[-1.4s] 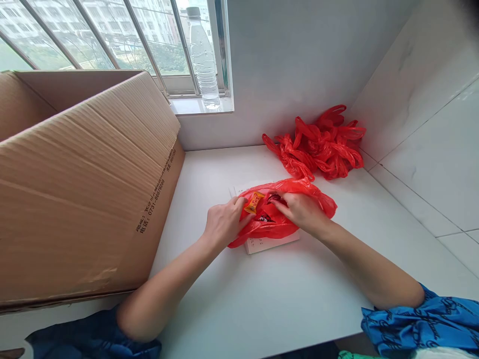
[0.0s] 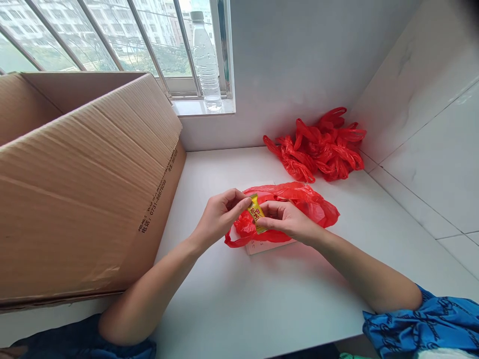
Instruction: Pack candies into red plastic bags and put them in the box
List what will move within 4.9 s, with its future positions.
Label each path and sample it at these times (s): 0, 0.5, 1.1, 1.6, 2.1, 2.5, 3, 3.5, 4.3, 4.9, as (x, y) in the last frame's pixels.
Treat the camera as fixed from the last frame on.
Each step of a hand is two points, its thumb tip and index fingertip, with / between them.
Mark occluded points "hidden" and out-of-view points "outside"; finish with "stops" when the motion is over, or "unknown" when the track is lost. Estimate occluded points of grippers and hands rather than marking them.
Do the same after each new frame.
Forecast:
yellow wrapped candy: (257, 213) (255, 215) (255, 208) (255, 214) (253, 213) (253, 213) (255, 213) (266, 206) (260, 205) (260, 205)
left hand: (253, 200)/(248, 210) (253, 199)/(245, 212) (254, 207)/(260, 207) (253, 208)/(259, 208) (252, 202)/(250, 207) (252, 201)/(247, 207) (255, 203)/(246, 211) (253, 201)/(255, 213) (242, 235)/(233, 212) (244, 240)/(239, 229)
right hand: (258, 221)/(253, 218) (257, 226)/(250, 220) (259, 222)/(256, 228) (259, 231)/(255, 236) (257, 231)/(253, 235) (257, 234)/(251, 234) (258, 230)/(256, 239) (274, 226)/(291, 231) (317, 195)/(317, 182) (328, 195)/(331, 184)

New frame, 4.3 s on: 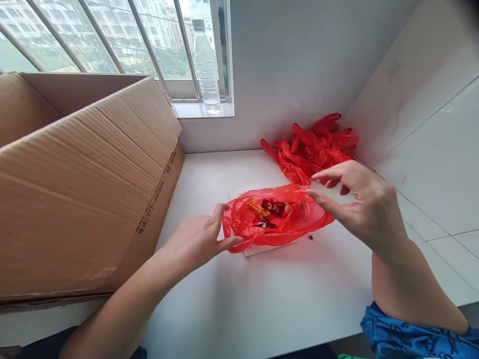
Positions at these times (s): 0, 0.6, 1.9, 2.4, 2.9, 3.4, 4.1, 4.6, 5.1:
red plastic bag: (273, 217) (280, 214) (269, 204) (266, 202) (264, 205) (260, 207) (244, 209) (249, 218) (245, 224)
left hand: (239, 237)/(230, 214) (241, 241)/(236, 230) (274, 167)/(265, 142) (266, 162)/(266, 171) (266, 170)/(267, 168) (267, 163)/(272, 173) (230, 155)/(225, 147) (250, 214)/(246, 195) (246, 228)/(243, 201)
right hand: (311, 197)/(311, 184) (322, 197)/(325, 186) (282, 156)/(266, 152) (268, 172)/(267, 151) (278, 163)/(271, 166) (276, 175)/(287, 181) (306, 220)/(312, 223) (250, 221)/(256, 185) (246, 231)/(245, 200)

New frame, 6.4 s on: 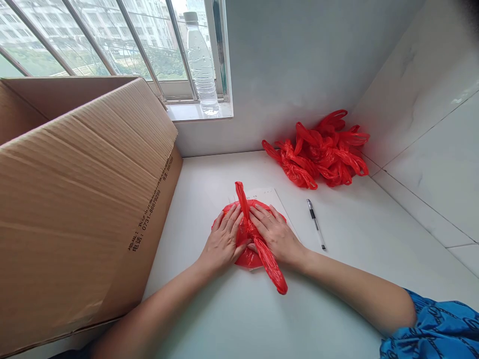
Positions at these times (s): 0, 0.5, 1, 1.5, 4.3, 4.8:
red plastic bag: (249, 237) (249, 237) (250, 238) (250, 238) (22, 241) hidden
left hand: (250, 240)/(247, 212) (250, 239)/(247, 212) (249, 239)/(248, 213) (250, 239)/(248, 213) (62, 186)/(54, 200) unknown

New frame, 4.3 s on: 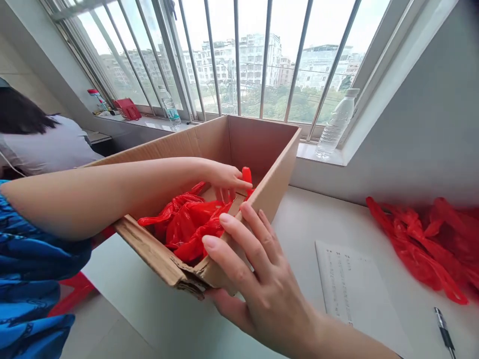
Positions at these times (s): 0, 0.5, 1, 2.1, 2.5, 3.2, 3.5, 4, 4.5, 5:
red plastic bag: (419, 254) (419, 254) (435, 230) (375, 278) (382, 266) (385, 264) (400, 281) (471, 319) (378, 274) (379, 284)
right hand: (213, 281)/(204, 243) (326, 252)/(321, 228) (422, 247)/(417, 241) (404, 291)/(395, 288) (441, 303)/(435, 294) outside (454, 295)/(443, 280) outside (396, 305)/(409, 268) (395, 296)/(395, 284)

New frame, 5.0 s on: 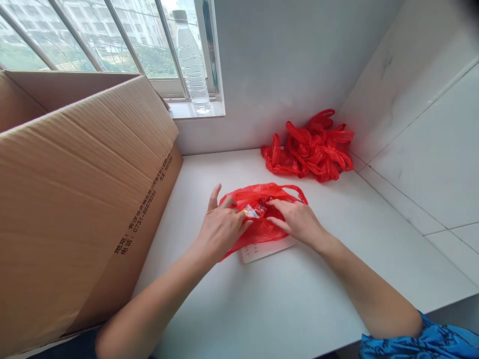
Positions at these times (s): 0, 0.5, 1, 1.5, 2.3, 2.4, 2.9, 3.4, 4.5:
white and yellow wrapped candy: (251, 211) (249, 215) (257, 213) (255, 208) (261, 210) (261, 210) (263, 211) (271, 203) (262, 220)
red and gold wrapped candy: hidden (250, 226) (250, 226) (250, 226) (250, 226) (250, 226) (250, 226) (250, 226) (237, 198)
left hand: (250, 218)/(241, 231) (234, 242)/(232, 220) (232, 242)/(230, 221) (248, 212)/(241, 215) (249, 205)/(247, 215) (249, 205)/(248, 216) (249, 207)/(251, 213) (240, 228)/(242, 220) (243, 203)/(244, 208)
right hand: (270, 216)/(269, 207) (264, 217)/(262, 213) (270, 209)/(273, 218) (274, 208)/(274, 215) (275, 202)/(276, 210) (275, 202)/(275, 210) (269, 213)/(267, 206) (277, 209)/(273, 205) (268, 219)/(260, 213)

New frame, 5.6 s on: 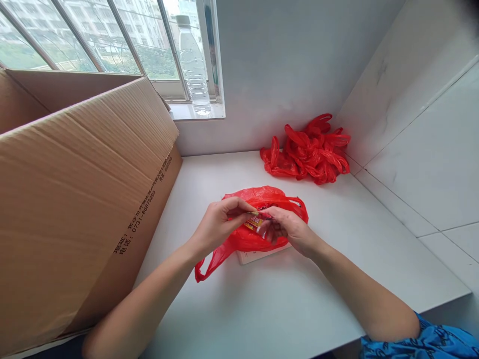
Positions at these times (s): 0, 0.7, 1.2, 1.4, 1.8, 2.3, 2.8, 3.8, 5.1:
left hand: (253, 215)/(254, 216) (254, 208)/(255, 206) (245, 211)/(251, 216) (253, 215)/(257, 213) (247, 224)/(253, 216) (250, 227)/(253, 224) (260, 216)/(262, 216) (259, 212)/(250, 226) (260, 215)/(254, 230)
right hand: (270, 210)/(259, 220) (266, 218)/(262, 217) (267, 217)/(263, 206) (267, 221)/(261, 208) (279, 211)/(271, 204) (281, 204)/(274, 204) (275, 207)/(272, 206) (273, 207)/(273, 211) (270, 210)/(267, 219)

